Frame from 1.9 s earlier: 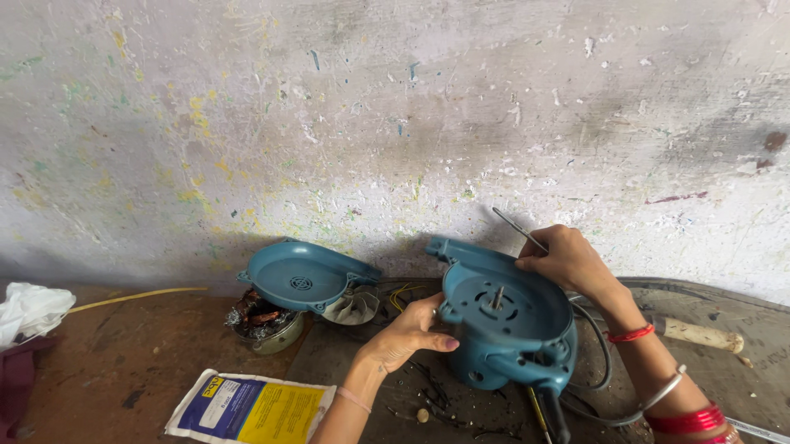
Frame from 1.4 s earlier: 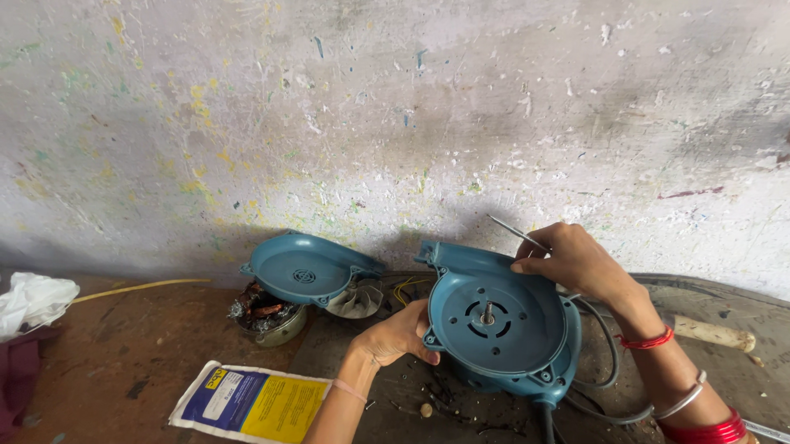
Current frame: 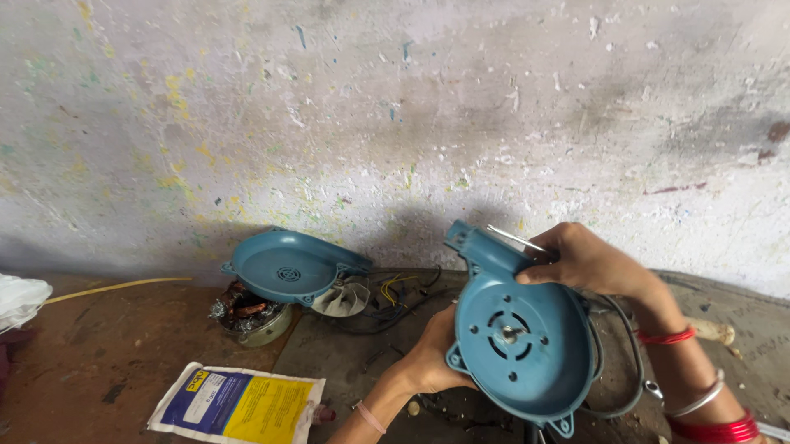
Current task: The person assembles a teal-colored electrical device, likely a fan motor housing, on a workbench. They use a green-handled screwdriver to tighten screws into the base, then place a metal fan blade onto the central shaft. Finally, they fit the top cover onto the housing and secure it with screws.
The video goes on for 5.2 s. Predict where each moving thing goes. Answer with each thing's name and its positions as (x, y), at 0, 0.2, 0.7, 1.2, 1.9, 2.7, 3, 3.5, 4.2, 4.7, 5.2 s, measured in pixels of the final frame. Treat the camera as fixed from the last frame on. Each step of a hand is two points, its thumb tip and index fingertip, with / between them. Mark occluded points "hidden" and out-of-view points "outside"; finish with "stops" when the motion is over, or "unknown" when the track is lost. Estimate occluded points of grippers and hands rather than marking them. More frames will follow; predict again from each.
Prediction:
teal blower motor housing: (518, 335) (519, 343) (505, 352) (484, 316) (487, 322) stops
green-handled screwdriver: (526, 244) (528, 248) (525, 254) (534, 223) (606, 328) (601, 341) (563, 383) stops
left hand: (496, 387)/(492, 308) (487, 379)/(492, 307) (465, 372)/(479, 323) (451, 372)/(453, 306) (364, 388)/(367, 379) (363, 409)/(372, 398) (353, 420)/(365, 407) (357, 396)/(365, 391) (341, 396)/(351, 387) (344, 403)/(353, 389) (450, 266)/(454, 256)
right hand: (517, 284)/(519, 268) (525, 288)/(525, 268) (514, 300)/(513, 275) (528, 232)/(529, 239) (581, 304)/(589, 298) (579, 310)/(567, 296) (576, 305)/(567, 292) (566, 285)/(569, 287) (569, 273)/(566, 274) (561, 244)/(558, 244) (468, 281)/(470, 261)

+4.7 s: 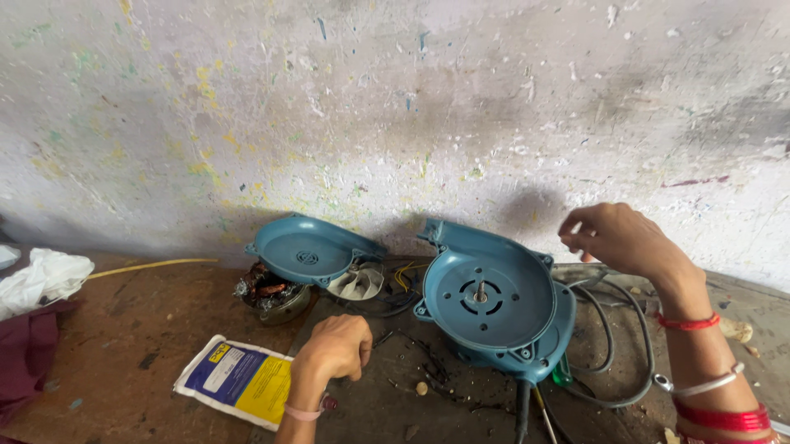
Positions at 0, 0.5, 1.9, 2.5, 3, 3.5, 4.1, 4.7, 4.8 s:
small dark screw: hidden (461, 250) (457, 240) (451, 252) (460, 249) (458, 244) (438, 289) stops
left hand: (351, 376)/(360, 364) (452, 252)/(457, 243) unknown
right hand: (565, 236)/(562, 235) (467, 266)/(470, 247) (466, 245)/(463, 235) (460, 258)/(457, 249) (467, 253)/(465, 241) (464, 249)/(458, 238) (448, 291)/(437, 285) (446, 290)/(446, 286) (446, 289)/(446, 285)

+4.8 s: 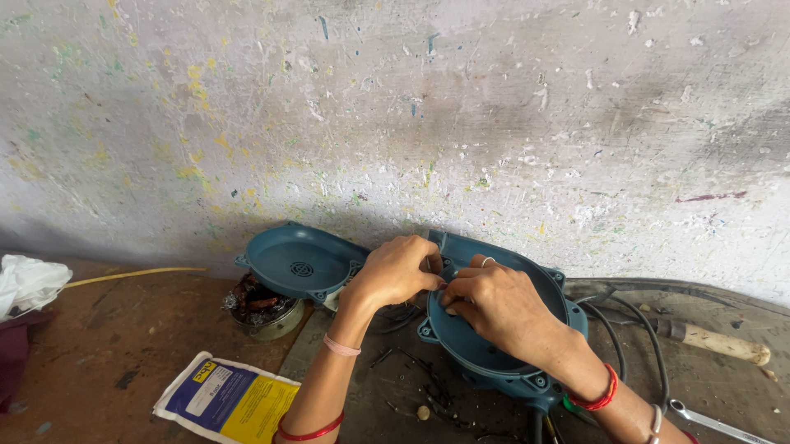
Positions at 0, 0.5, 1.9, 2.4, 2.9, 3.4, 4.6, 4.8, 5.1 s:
left hand: (440, 288)/(432, 273) (442, 290)/(431, 274) (442, 291)/(433, 275) (439, 289)/(432, 276) (438, 291)/(433, 278) (440, 289)/(434, 277) (435, 270)/(422, 276) (396, 330)/(394, 333) (393, 422)/(404, 401)
right hand: (453, 310)/(453, 306) (461, 317)/(458, 317) (461, 318)/(452, 316) (450, 317)/(456, 304) (453, 312)/(457, 306) (453, 310)/(456, 300) (453, 306)/(455, 303) (465, 277)/(454, 270) (491, 255)/(479, 250)

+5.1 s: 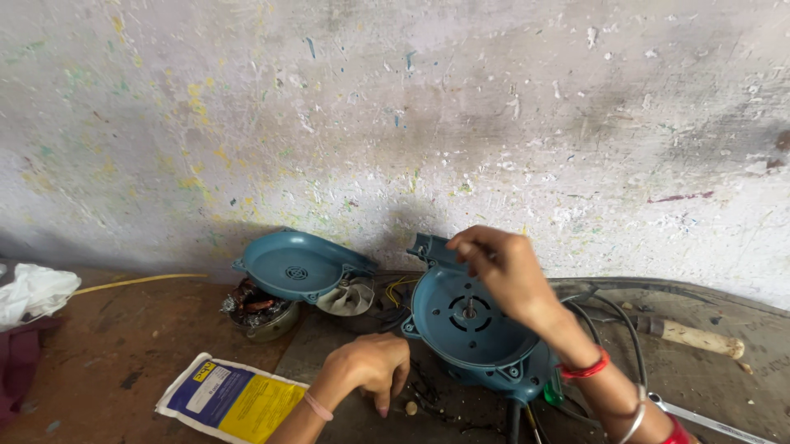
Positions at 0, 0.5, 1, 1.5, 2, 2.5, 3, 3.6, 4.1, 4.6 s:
small dark screw: hidden hidden (485, 250) (496, 302) (496, 307) (485, 309) (486, 304) (485, 306) (495, 303) (498, 309)
left hand: (381, 410)/(392, 391) (376, 364)/(381, 356) (484, 247)/(484, 246) (462, 265)/(461, 257) (455, 274)/(450, 263) stops
right hand: (464, 249)/(454, 245) (502, 232)/(500, 229) (491, 253)/(488, 238) (495, 299)/(497, 293) (499, 296)/(495, 299) (481, 303)/(481, 302) (485, 304)/(479, 298) (479, 304)/(488, 299) (488, 293)/(491, 290) (538, 287)/(547, 294)

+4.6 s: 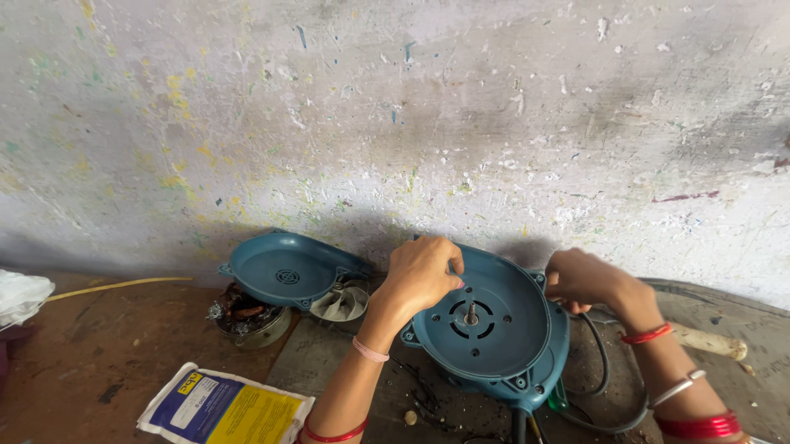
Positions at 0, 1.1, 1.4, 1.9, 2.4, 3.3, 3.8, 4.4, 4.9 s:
green-handled screwdriver: (557, 397) (589, 324) (578, 291) (554, 299) (469, 221) (453, 238) (454, 240) (453, 240) (457, 246)
left hand: (460, 285)/(456, 274) (463, 285)/(456, 276) (466, 272)/(470, 251) (538, 306)/(566, 270) (478, 234)/(476, 230) (467, 241)/(462, 226) (465, 239)/(462, 223) (466, 248)/(469, 229) (466, 243)/(475, 228)
right hand: (546, 292)/(556, 299) (549, 270)/(540, 271) (574, 236)/(569, 229) (535, 223)/(524, 216) (465, 284)/(463, 278) (448, 286)/(443, 278) (445, 289)/(442, 275) (440, 292)/(448, 285) (443, 296)/(444, 290)

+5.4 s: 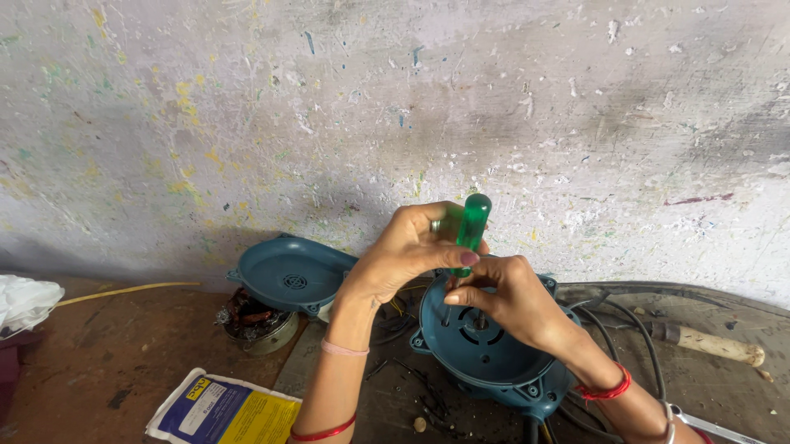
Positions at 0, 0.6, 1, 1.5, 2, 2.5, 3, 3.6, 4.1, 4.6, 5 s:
left hand: (472, 257)/(478, 238) (473, 245)/(480, 227) (478, 253)/(479, 236) (480, 253)/(483, 235) (476, 253)/(480, 235) (477, 248)/(482, 228) (478, 246)/(484, 233) (473, 249)/(477, 238) (462, 234)/(472, 227) (476, 237)/(481, 216) (473, 240)/(479, 218)
right hand: (453, 299)/(451, 289) (448, 302)/(447, 284) (448, 304)/(454, 287) (450, 304)/(459, 288) (449, 305)/(454, 286) (451, 300)/(453, 282) (451, 299)/(451, 286) (453, 293)/(444, 279) (455, 291)/(443, 271) (454, 291)/(453, 285) (453, 295)/(451, 289)

